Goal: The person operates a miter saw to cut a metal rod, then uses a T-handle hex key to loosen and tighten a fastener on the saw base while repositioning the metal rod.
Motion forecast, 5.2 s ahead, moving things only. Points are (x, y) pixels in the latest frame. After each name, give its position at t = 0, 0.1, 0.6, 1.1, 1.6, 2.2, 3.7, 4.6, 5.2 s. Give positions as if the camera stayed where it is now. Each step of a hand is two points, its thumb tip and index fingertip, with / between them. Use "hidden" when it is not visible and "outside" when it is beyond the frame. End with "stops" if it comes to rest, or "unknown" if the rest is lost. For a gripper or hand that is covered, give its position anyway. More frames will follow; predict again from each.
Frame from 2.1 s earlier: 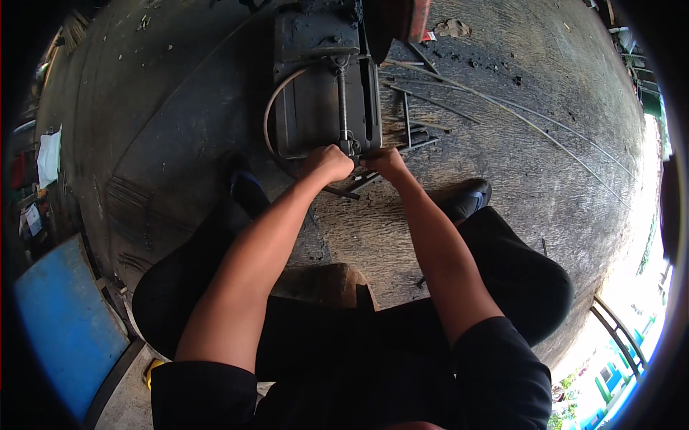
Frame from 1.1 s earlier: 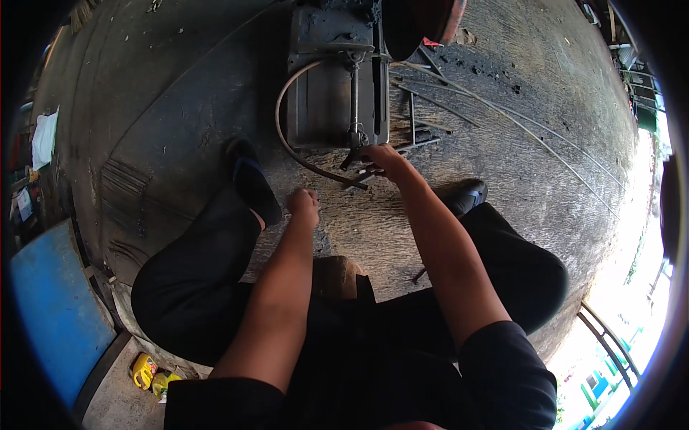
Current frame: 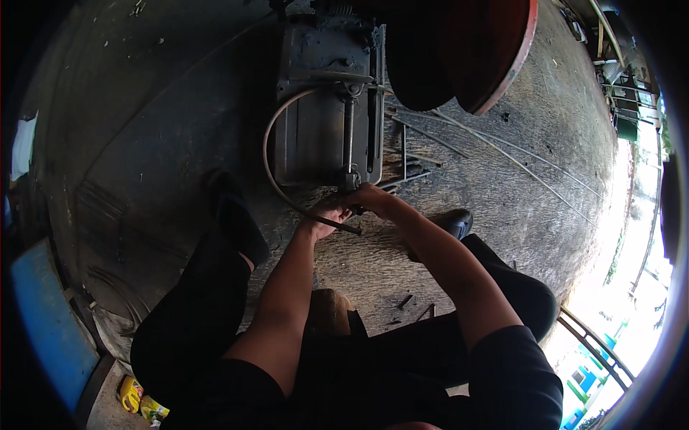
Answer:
metal vise screw handle: (350, 201) (349, 201) (350, 204) (349, 201) (343, 199) (343, 199) (337, 192) (341, 199) (343, 195)
red miter saw head: (463, 45) (463, 45) (463, 45) (463, 45) (463, 45) (448, 19) (459, 80) stops
left hand: (340, 199)/(344, 193) (342, 202)/(346, 195) (348, 202)/(347, 194) (334, 205)/(334, 199) (250, 201)/(253, 203) unknown
right hand: (346, 206)/(344, 207) (345, 210)/(344, 211) (358, 207)/(343, 204) (418, 103)/(423, 101) (401, 99)/(404, 101) (508, 19)/(497, 14) (337, 200)/(331, 194) (342, 186)/(344, 194) (360, 172)/(359, 184)

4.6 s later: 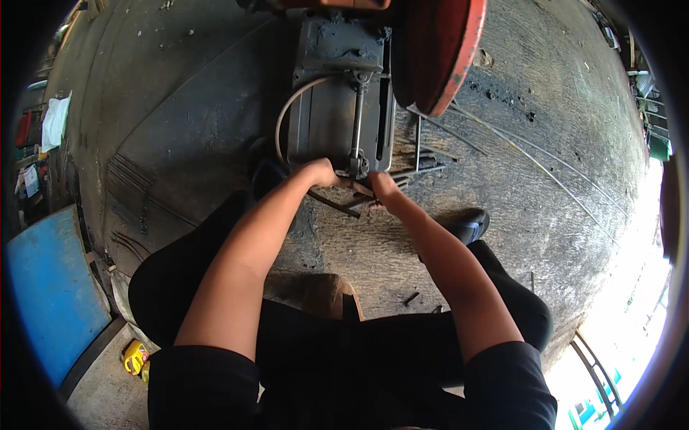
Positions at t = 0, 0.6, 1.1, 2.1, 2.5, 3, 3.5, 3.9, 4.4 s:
right hand: (360, 173)/(362, 181) (379, 161)/(378, 173) (378, 167)/(379, 179) (364, 180)/(366, 186) (364, 177)/(364, 187) (366, 178)/(370, 189) (362, 181)/(361, 187) (365, 181)/(359, 184) (360, 184)/(366, 180)

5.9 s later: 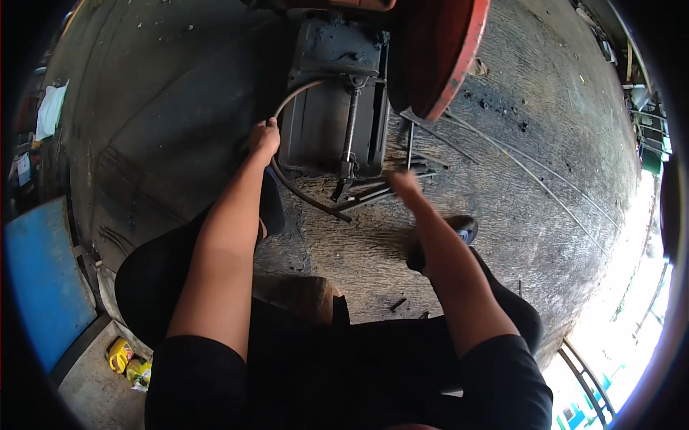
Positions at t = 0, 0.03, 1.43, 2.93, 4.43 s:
long metal rod with curved end: (328, 81) (320, 91) (307, 91) (310, 91) (315, 89)
left hand: (254, 127)/(253, 136) (259, 126)/(261, 136) (256, 123)/(255, 138) (262, 116)/(264, 119) (327, 190)/(317, 195)
right hand: (374, 168)/(378, 171) (363, 180)/(364, 184) (402, 117)/(407, 98) (336, 198)/(353, 192) (351, 180)/(326, 181)

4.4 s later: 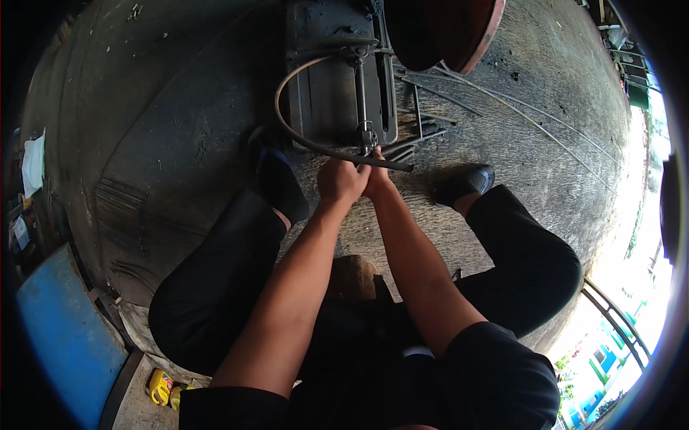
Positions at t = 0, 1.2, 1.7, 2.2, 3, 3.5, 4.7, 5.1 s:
metal vise screw handle: (363, 163) (373, 161) (364, 158) (361, 159) (360, 156) (357, 165) (377, 145) (362, 143)
red miter saw head: (446, 27) (446, 27) (446, 27) (446, 27) (446, 27) (441, 15) (386, 40) (409, 33)
left hand: (355, 158)/(343, 165) (348, 156)/(362, 150) (340, 151)/(354, 143) (339, 152)/(352, 146) (362, 160)/(360, 158) (358, 159)/(356, 159) (380, 145)/(373, 145) (373, 146)/(366, 144)
right hand: (373, 145)/(347, 150) (371, 166)/(364, 169) (372, 171)/(366, 165) (380, 156)/(371, 156) (400, 146)/(392, 150) outside (464, 51)/(492, 21) (448, 45)/(475, 19)

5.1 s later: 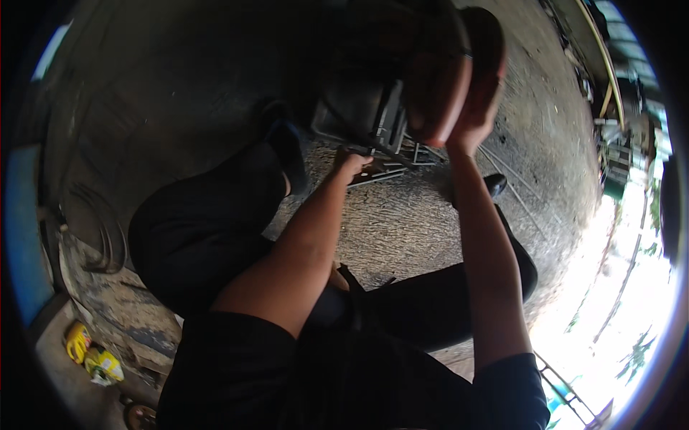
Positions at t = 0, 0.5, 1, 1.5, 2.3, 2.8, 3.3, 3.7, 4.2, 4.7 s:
long metal rod with curved end: (323, 99) (323, 99) (323, 99) (323, 99) (323, 99) (323, 99) (323, 99) (323, 99) (359, 72) (357, 70)
metal vise screw handle: (360, 152) (346, 153) (331, 154) (316, 156) hidden hidden (324, 163) (316, 155) (332, 166) (322, 163)
red miter saw head: (447, 70) (440, 64) (438, 66) (442, 65) (442, 64) (445, 64) (450, 65) (431, 57) stops
left hand: (368, 158)/(362, 154) (326, 154)/(328, 156) (323, 148)/(327, 155) (328, 146)/(340, 149) (324, 141)/(334, 143) (316, 154)/(326, 153) (311, 156)/(321, 153) (312, 148)/(333, 152) (315, 152)/(333, 163) (322, 157)/(332, 161)
right hand: (468, 87)/(492, 76) (446, 91)/(481, 72) (450, 87)/(483, 70) (452, 83)/(483, 68) (454, 84)/(480, 68) (452, 88)/(482, 70) (452, 92)/(483, 76) (458, 91)/(452, 84) (440, 110)/(439, 120) (439, 111)/(439, 119)

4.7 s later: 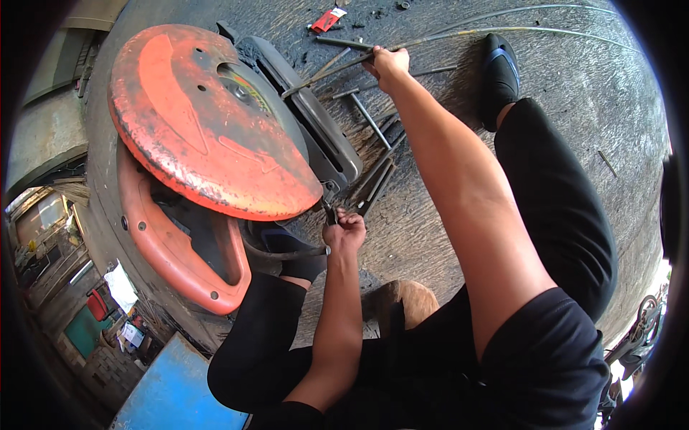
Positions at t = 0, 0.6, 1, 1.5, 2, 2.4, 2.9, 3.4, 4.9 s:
left hand: (324, 211)/(333, 210) (342, 211)/(337, 212) (331, 205)/(341, 208) (318, 216)/(337, 205) (331, 214)/(340, 209) (325, 217)/(342, 210) (248, 252)/(258, 248) (232, 222)/(243, 221) (180, 229)/(186, 220)

